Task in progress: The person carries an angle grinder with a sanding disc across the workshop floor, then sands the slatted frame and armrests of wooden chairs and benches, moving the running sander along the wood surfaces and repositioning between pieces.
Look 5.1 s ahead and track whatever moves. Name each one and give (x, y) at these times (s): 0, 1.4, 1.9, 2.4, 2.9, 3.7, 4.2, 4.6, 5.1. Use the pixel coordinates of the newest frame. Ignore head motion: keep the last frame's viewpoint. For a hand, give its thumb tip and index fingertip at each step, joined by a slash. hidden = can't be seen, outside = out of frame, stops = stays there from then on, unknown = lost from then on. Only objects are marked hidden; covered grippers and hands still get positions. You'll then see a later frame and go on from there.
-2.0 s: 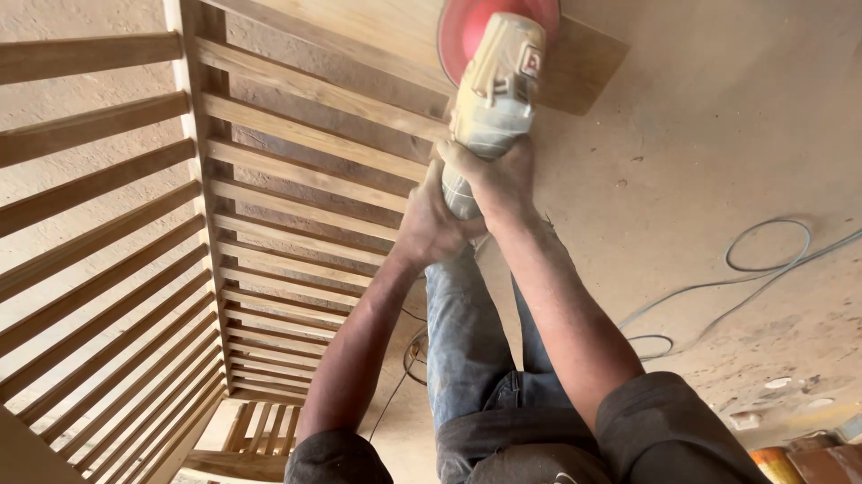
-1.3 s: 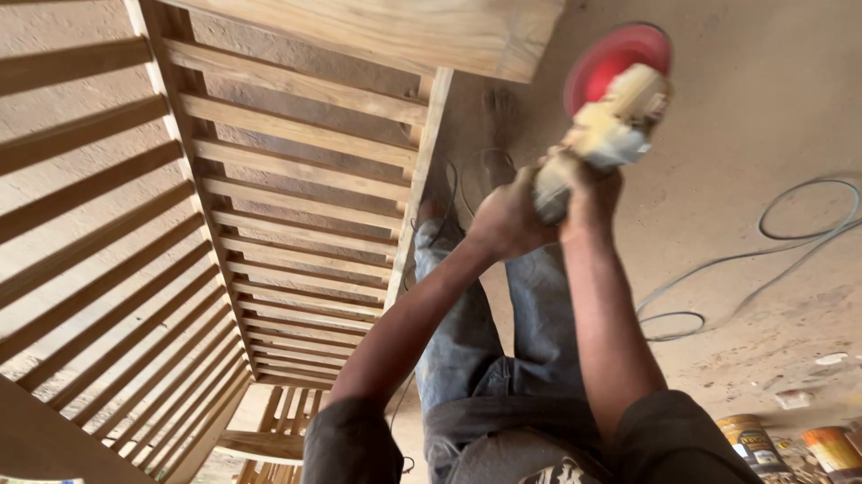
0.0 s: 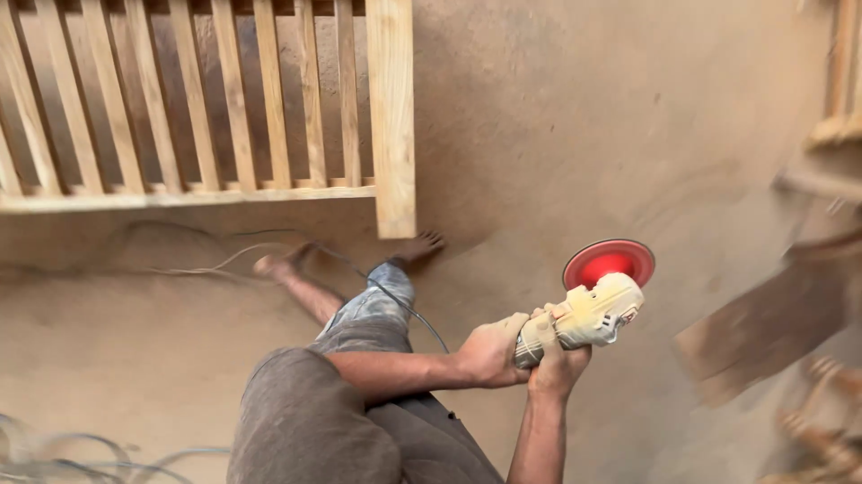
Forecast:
angle grinder with red sanding disc: (593, 312) (440, 73) (418, 192) (417, 205) (415, 137) outside (407, 26) (408, 92) (413, 171)
left hand: (535, 372)/(532, 325) (531, 72)/(479, 103) (489, 149)/(469, 162) (482, 167)/(462, 183) (487, 112)/(467, 139) outside/(485, 4) (489, 37)/(469, 67) (487, 94)/(467, 117) (482, 160)/(465, 176)
right hand: (545, 321)/(566, 306) (468, 112)/(450, 85) (449, 209)/(433, 177) (445, 222)/(427, 195) (443, 164)/(430, 147) outside (437, 66)/(434, 51) (439, 128)/(430, 114) (445, 199)/(435, 184)

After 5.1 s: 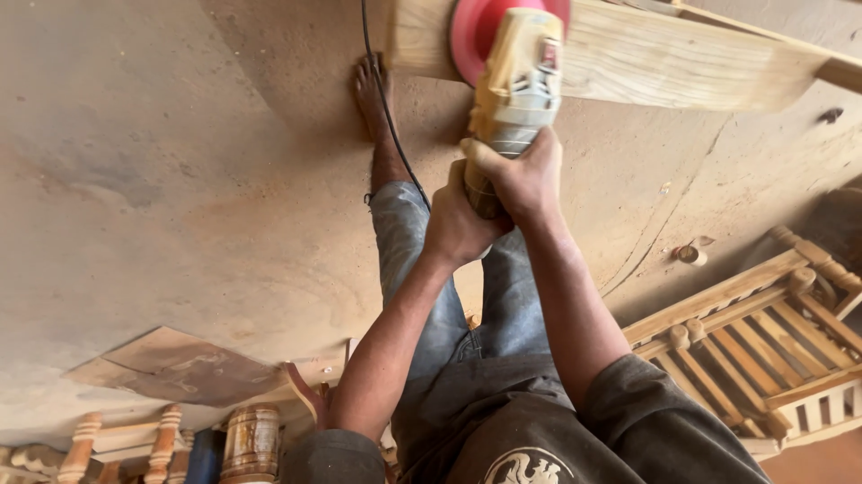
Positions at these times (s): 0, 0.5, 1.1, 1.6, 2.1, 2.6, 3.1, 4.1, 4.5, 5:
angle grinder with red sanding disc: (519, 81) (428, 75) (489, 90) (528, 101) (591, 121) (688, 137) (737, 172) (467, 81) (553, 94) (624, 115)
left hand: (522, 210)/(482, 164) (474, 214)/(435, 154) (507, 220)/(467, 161) (534, 228)/(494, 173) (580, 232)/(534, 187) (645, 234)/(612, 189) (656, 253)/(638, 208) (516, 216)/(480, 165) (573, 223)/(533, 171) (625, 230)/(592, 179)
right hand: (470, 144)/(486, 119) (389, 160)/(422, 103) (445, 159)/(455, 132) (484, 165)/(496, 140) (549, 177)/(555, 153) (648, 175)/(655, 151) (697, 195)/(708, 175) (443, 161)/(478, 104) (528, 165)/(547, 116) (597, 174)/(606, 143)

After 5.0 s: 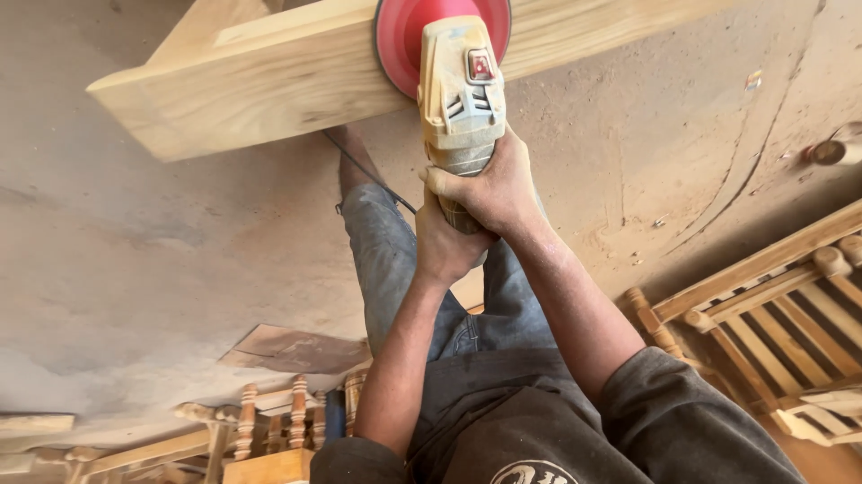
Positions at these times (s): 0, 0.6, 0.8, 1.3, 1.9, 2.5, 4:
angle grinder with red sanding disc: (461, 87) (625, 68) (645, 77) (584, 110) (257, 170) (349, 156) (684, 81)
left hand: (507, 218)/(462, 166) (597, 193)/(554, 152) (601, 198)/(566, 155) (540, 237)/(509, 177) (355, 260)/(330, 219) (417, 256)/(382, 215) (627, 196)/(594, 149)
right hand: (429, 174)/(454, 126) (566, 131)/(577, 104) (591, 129)/(601, 101) (513, 178)/(528, 146) (250, 245)/(270, 188) (319, 233)/(339, 183) (638, 126)/(645, 98)

